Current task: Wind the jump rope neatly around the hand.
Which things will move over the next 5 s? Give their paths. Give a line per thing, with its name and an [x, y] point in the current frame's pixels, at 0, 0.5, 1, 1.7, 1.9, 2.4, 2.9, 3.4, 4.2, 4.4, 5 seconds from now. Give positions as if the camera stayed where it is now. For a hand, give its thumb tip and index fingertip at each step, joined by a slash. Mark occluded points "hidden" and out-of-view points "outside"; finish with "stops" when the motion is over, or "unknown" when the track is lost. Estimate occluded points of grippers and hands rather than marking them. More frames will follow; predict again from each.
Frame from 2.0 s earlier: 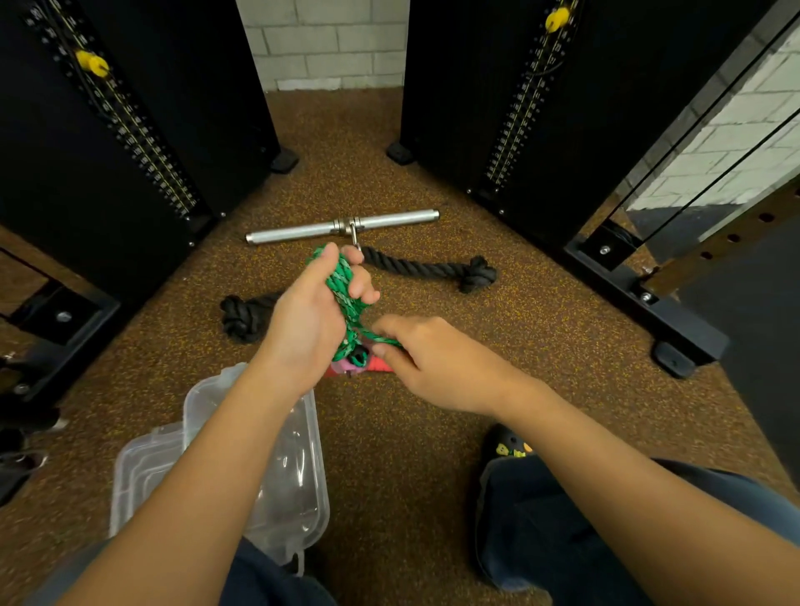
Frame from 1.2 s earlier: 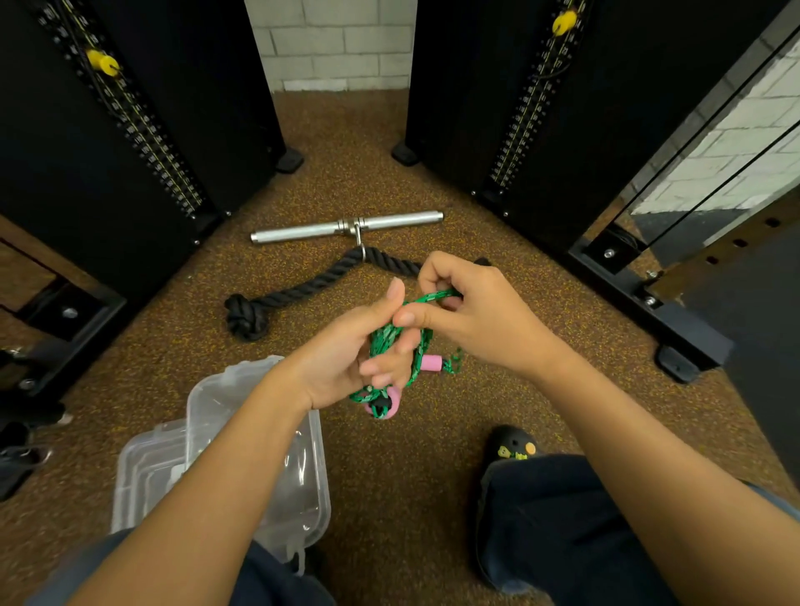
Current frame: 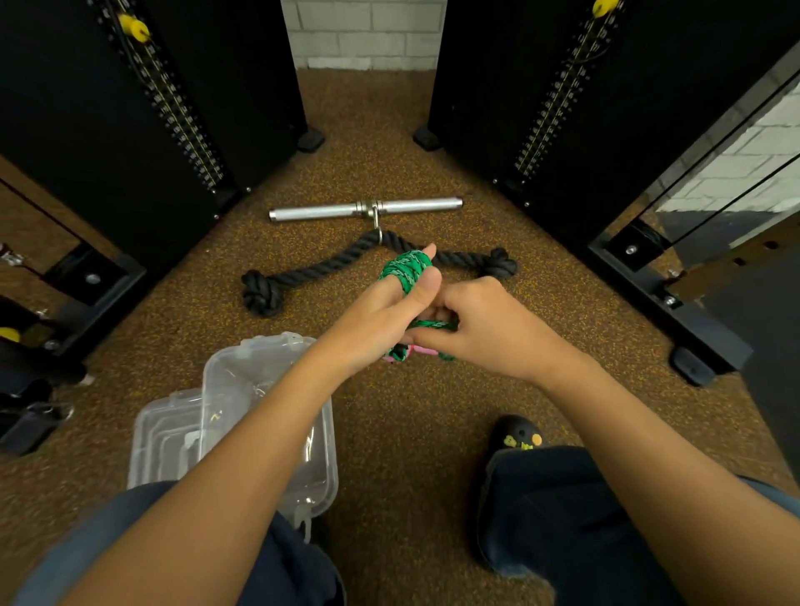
green jump rope with red and pink handles: [408, 297] [409, 322] [383, 292] [408, 306] [403, 304] [411, 318] [390, 302] [394, 307] [401, 296] [407, 289] [407, 289]
left hand: [443, 263]/[445, 251] [464, 307]/[451, 332] [351, 213]/[396, 221] [442, 270]/[419, 335] [459, 287]/[438, 331] [396, 234]/[392, 278] [367, 214]/[383, 249] [408, 229]/[420, 267] [444, 253]/[453, 275] [450, 252]/[458, 271] [418, 256]/[428, 256]
right hand: [398, 334]/[410, 324] [432, 284]/[446, 283] [409, 306]/[414, 321] [410, 312]/[435, 291] [431, 285]/[443, 279] [428, 261]/[417, 264] [410, 283]/[397, 286] [413, 269]/[383, 285] [415, 286]/[411, 289] [421, 270]/[423, 282] [424, 257]/[408, 242]

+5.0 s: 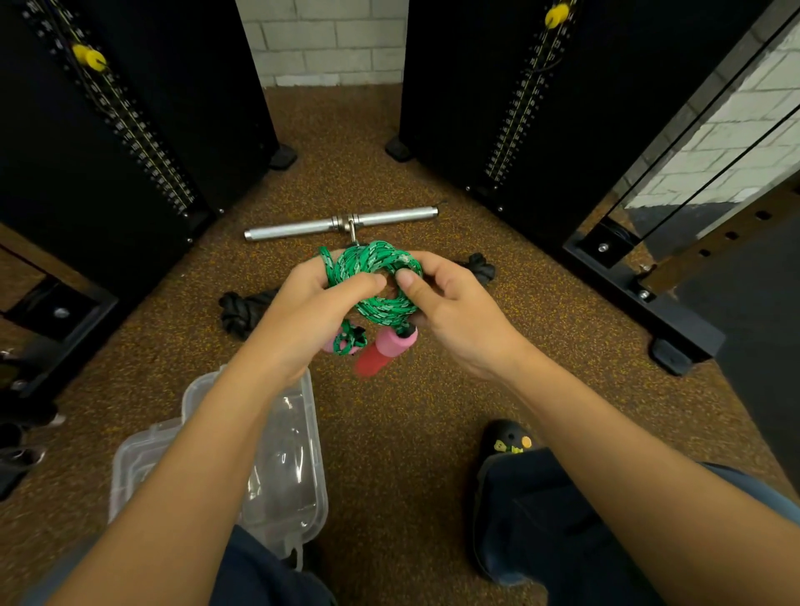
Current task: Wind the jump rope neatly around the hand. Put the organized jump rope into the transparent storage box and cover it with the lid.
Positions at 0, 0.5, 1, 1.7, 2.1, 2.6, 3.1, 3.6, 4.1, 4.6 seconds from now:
green jump rope with red and pink handles: [378, 306] [376, 335] [390, 321] [420, 283] [416, 299] [406, 322] [394, 311] [332, 359] [259, 374] [202, 451]
left hand: [386, 273]/[396, 273] [380, 305]/[382, 322] [375, 290]/[386, 267] [419, 307]/[385, 326] [435, 329]/[423, 320] [393, 322]/[388, 305] [382, 313]/[369, 305] [332, 450]/[356, 358] [281, 404]/[300, 389] [228, 461]/[234, 448]
right hand: [394, 273]/[375, 259] [380, 299]/[362, 276] [370, 322]/[387, 294] [410, 266]/[403, 225] [412, 259]/[412, 227] [403, 286]/[395, 256] [385, 281]/[369, 254] [348, 279]/[329, 257] [248, 278]/[236, 240] [177, 374]/[153, 329]

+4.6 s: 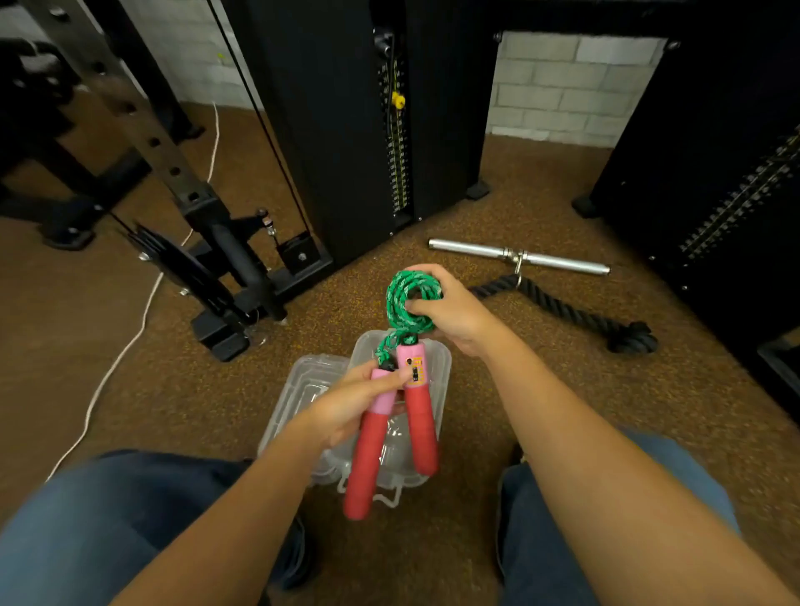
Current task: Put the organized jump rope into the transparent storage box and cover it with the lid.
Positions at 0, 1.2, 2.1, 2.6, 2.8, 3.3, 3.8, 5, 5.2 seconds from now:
green jump rope with red and pink handles: [406, 356] [403, 412] [401, 417] [390, 414] stops
transparent lid with white handle: [310, 410] [310, 410] [310, 410] [310, 410] [310, 410] [315, 402] [294, 364] [383, 394] [382, 397]
left hand: [413, 374]/[418, 368] [405, 401]/[395, 391] [385, 406]/[389, 380] [296, 345]/[303, 345] [287, 396]/[284, 405] [301, 393]/[272, 396] [302, 360]/[286, 353] [360, 373]/[349, 367] [358, 373]/[357, 379]
right hand: [402, 305]/[401, 272] [415, 382]/[422, 382] [412, 388]/[414, 412] [403, 369]/[402, 367] [401, 364]/[398, 362] [392, 359]/[386, 357] [383, 358]/[381, 357] [427, 444]/[438, 458] [417, 450]/[432, 462]

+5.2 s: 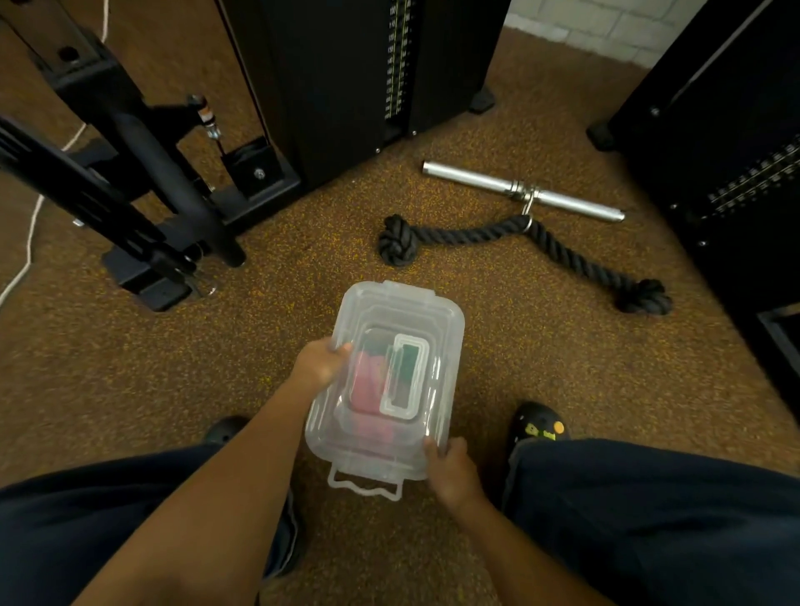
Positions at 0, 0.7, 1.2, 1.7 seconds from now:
green jump rope with red and pink handles: [380, 379] [404, 377] stops
transparent storage box: [385, 392] [404, 382] [407, 374] [407, 374]
transparent lid with white handle: [386, 377] [404, 370] [409, 364] [407, 364]
left hand: [349, 341]/[345, 346] [379, 411]/[387, 425] [386, 325]/[393, 346] [350, 332]/[310, 344]
right hand: [425, 436]/[439, 444] [472, 338]/[481, 325] [506, 328]/[531, 337] [469, 367]/[499, 370]

